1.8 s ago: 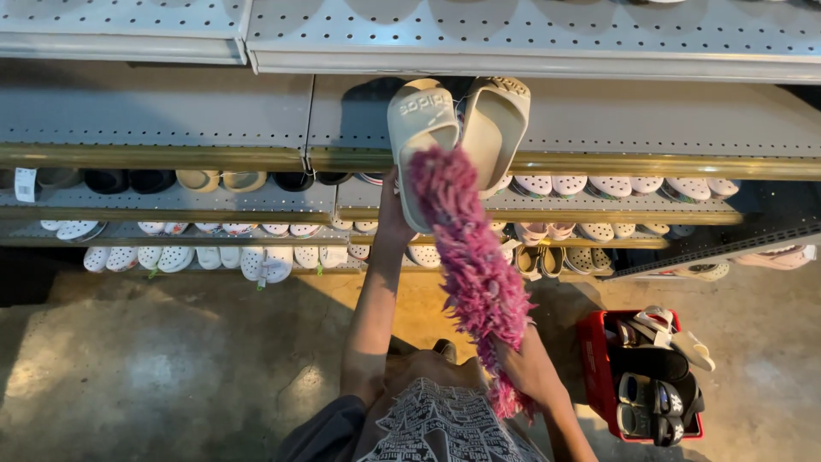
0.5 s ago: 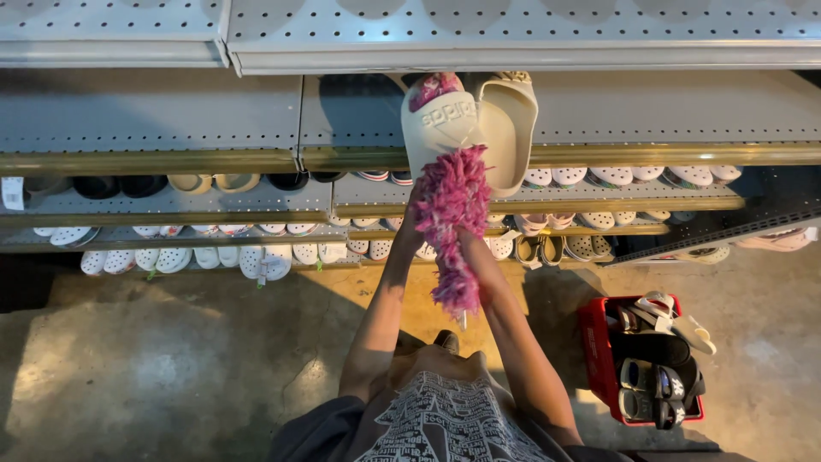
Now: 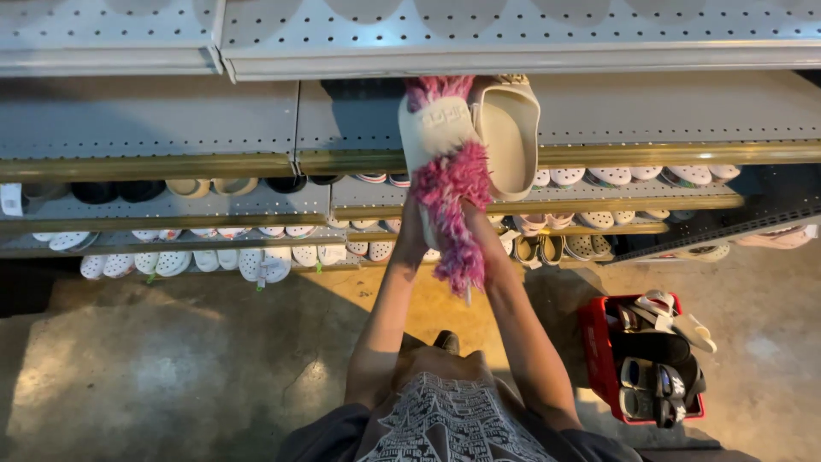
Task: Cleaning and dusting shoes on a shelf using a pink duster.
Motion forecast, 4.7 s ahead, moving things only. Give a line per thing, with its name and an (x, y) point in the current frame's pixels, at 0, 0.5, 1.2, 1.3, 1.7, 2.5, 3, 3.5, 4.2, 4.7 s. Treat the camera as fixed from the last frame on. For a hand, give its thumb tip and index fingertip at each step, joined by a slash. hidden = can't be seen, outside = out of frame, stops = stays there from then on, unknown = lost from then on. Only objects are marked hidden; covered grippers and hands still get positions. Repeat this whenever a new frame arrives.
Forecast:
pink fluffy duster: (452, 190) (461, 252) (496, 248) (492, 246) (483, 249) (483, 245) (486, 243) (509, 280) (504, 237) (479, 206)
cream Adidas slide sandal: (436, 133) (416, 118) (420, 148) (423, 151) (425, 167) (411, 187) (427, 151) (429, 151) (435, 135) (397, 105)
left hand: (422, 175)/(442, 159) (391, 147)/(434, 136) (401, 167)/(412, 165) (402, 166)/(420, 166) (408, 175)/(400, 158) (390, 186)/(377, 167) (415, 178)/(420, 168) (398, 170)/(434, 162) (396, 137)/(431, 115) (421, 149)/(433, 135)
right hand: (459, 193)/(438, 194) (485, 335)/(484, 316) (509, 308)/(504, 298) (503, 301)/(498, 285) (489, 296)/(486, 289) (485, 312)/(476, 292) (511, 314)/(507, 291) (552, 346)/(532, 323) (498, 320)/(494, 301) (503, 293)/(500, 274)

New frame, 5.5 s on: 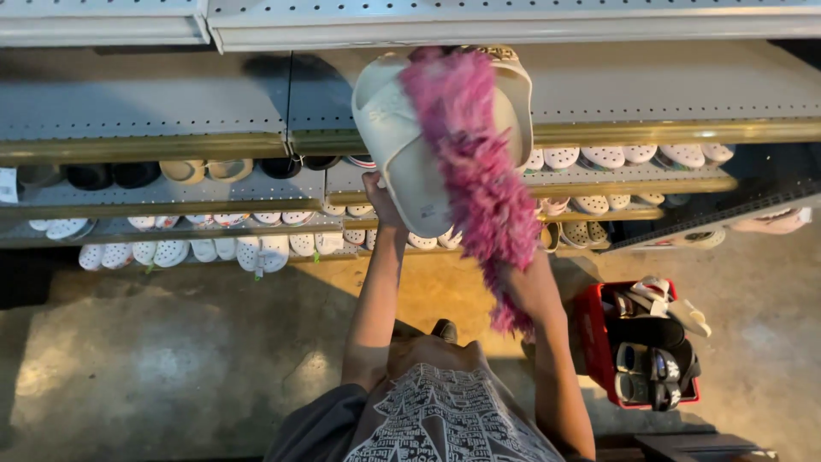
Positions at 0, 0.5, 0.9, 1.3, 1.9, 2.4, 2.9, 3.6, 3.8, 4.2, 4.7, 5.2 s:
pink fluffy duster: (484, 182) (502, 178) (491, 207) (508, 187) (545, 195) (493, 210) (495, 180) (547, 178) (509, 197) (466, 226) (481, 234) (635, 194)
cream Adidas slide sandal: (404, 144) (412, 149) (409, 163) (413, 170) (432, 171) (432, 162) (436, 190) (419, 155) (391, 152) (378, 155) (408, 152) (421, 151)
left hand: (372, 170)/(403, 154) (394, 187)/(409, 166) (414, 201)/(402, 149) (382, 171)/(410, 160) (409, 196)/(425, 178) (400, 175)/(413, 155) (411, 181)/(426, 167) (397, 180)/(419, 173) (380, 173)/(427, 154) (367, 185)/(372, 169) (397, 177)/(404, 170) (417, 185)/(420, 181)
right hand: (507, 257)/(502, 237) (533, 255)/(537, 235) (538, 280)/(533, 252) (530, 263)/(524, 249) (541, 269)/(544, 242) (523, 274)/(523, 266) (531, 249)/(523, 235) (542, 241)/(534, 228) (526, 262)/(515, 245) (481, 279)/(480, 280) (487, 290)/(486, 277) (537, 235)/(559, 225)

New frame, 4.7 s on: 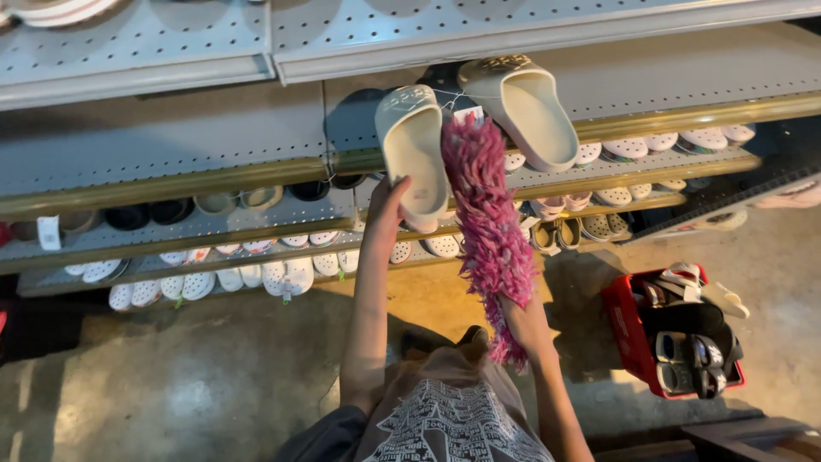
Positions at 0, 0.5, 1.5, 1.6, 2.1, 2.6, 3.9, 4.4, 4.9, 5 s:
pink fluffy duster: (491, 234) (646, 179) (469, 173) (437, 175) (238, 213) (51, 211) outside outside stops
cream Adidas slide sandal: (413, 157) (426, 155) (357, 181) (327, 189) (149, 234) outside outside outside outside outside
cream Adidas slide sandal: (527, 112) (527, 112) (387, 163) (353, 166) (183, 210) (62, 196) (11, 176) (11, 176) outside outside
left hand: (404, 182)/(411, 175) (424, 189)/(427, 184) (371, 229)/(344, 189) (341, 236)/(312, 195) (192, 283)/(147, 252) (22, 284)/outside outside outside outside outside
right hand: (503, 289)/(501, 275) (549, 230)/(571, 218) (441, 213)/(449, 201) (417, 221)/(423, 211) (281, 254)/(284, 244) (124, 232)/(128, 214) outside outside outside outside

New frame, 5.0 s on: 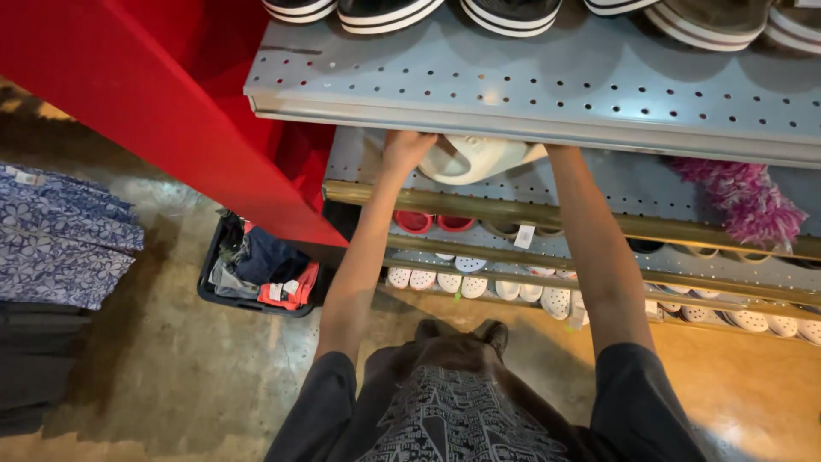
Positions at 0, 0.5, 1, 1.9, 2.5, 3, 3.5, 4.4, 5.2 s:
pink fluffy duster: (744, 199) (744, 199) (744, 199) (744, 199) (744, 199) (744, 199) (744, 199) (744, 199) outside
cream Adidas slide sandal: (475, 158) (434, 166) (413, 161) (396, 155) (395, 149) (395, 148) (381, 148) stops
cream Adidas slide sandal: (528, 186) (486, 162) (455, 172) (454, 159) (454, 152) stops
left hand: (438, 137)/(431, 115) (422, 153)/(413, 146) (425, 144)/(421, 143) (384, 160)/(363, 141) (386, 156)/(362, 135) (393, 161)/(366, 134) (397, 170)/(392, 155) (646, 271)/(654, 252) (764, 253)/(755, 235)
right hand: (504, 130)/(510, 115) (496, 136)/(513, 124) (456, 145)/(486, 125) (474, 149)/(480, 139) (471, 145)/(492, 125) (474, 142)/(495, 118) (482, 165)/(493, 146) (668, 300)/(690, 287) outside

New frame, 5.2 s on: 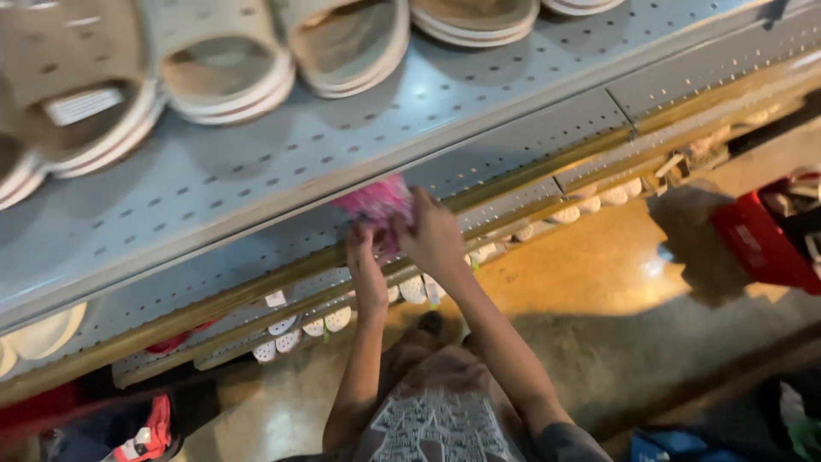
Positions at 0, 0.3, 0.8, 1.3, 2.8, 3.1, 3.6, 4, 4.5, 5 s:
pink fluffy duster: (380, 210) (518, 200) outside outside outside outside outside outside (676, 148) (592, 138)
off-white Adidas slide sandal: hidden hidden (775, 110) (775, 110) (791, 170) (811, 163) outside (799, 102) (652, 190) (534, 161)
off-white Adidas slide sandal: hidden hidden outside outside outside outside outside (797, 89) (609, 157) (512, 132)
left hand: (370, 236)/(370, 218) (522, 251)/(503, 218) (796, 280)/(791, 257) outside (751, 184)/(739, 198) (771, 190)/(761, 190) (820, 163)/(800, 154) (772, 175)/(741, 166) (638, 246)/(597, 248) (537, 222)/(500, 221)
right hand: (394, 218)/(409, 194) (524, 278)/(536, 259) (765, 295)/(769, 279) outside (819, 196)/(811, 196) outside outside outside/(805, 140) (674, 183)/(646, 182) (586, 166)/(559, 160)

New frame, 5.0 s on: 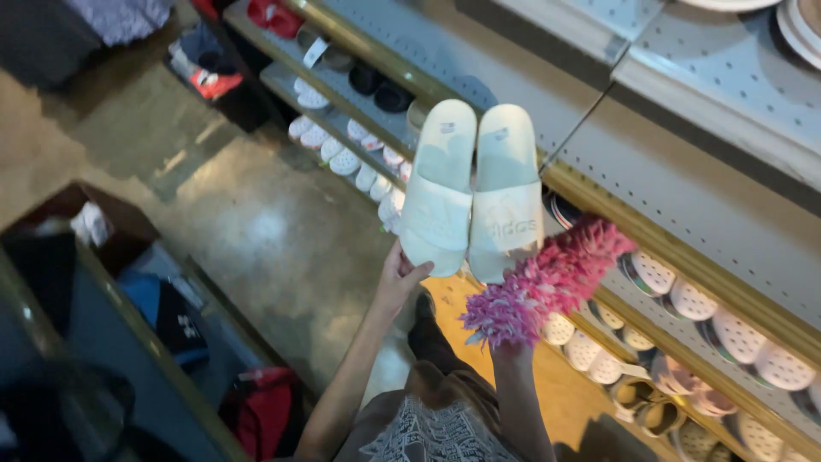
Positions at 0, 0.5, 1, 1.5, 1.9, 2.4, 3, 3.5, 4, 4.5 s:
pink fluffy duster: (545, 282) (515, 227) (503, 261) (495, 251) (520, 254) (457, 188) (477, 176) (483, 190) (419, 216) (456, 214)
off-white Adidas slide sandal: (439, 189) (407, 59) (381, 18) outside stops
off-white Adidas slide sandal: (507, 193) (489, 121) (476, 101) (489, 95) (485, 86) (483, 73) (442, 76) (445, 73) (478, 105) (485, 80)
left hand: (430, 268)/(418, 233) (398, 151)/(402, 131) (380, 132)/(391, 118) (461, 157)/(470, 129) (428, 117)/(439, 93) (398, 99)/(414, 79) (394, 103)/(409, 83) (410, 100)/(408, 64) (420, 136)/(422, 95) (411, 124)/(398, 84)
right hand: (520, 300)/(521, 274) (484, 221)/(485, 202) (428, 251)/(448, 242) (448, 265)/(457, 263) (453, 291)/(460, 285) (444, 247)/(449, 245) (462, 244)/(471, 240) (443, 264)/(459, 259) (409, 297)/(431, 295) (430, 282)/(436, 279)

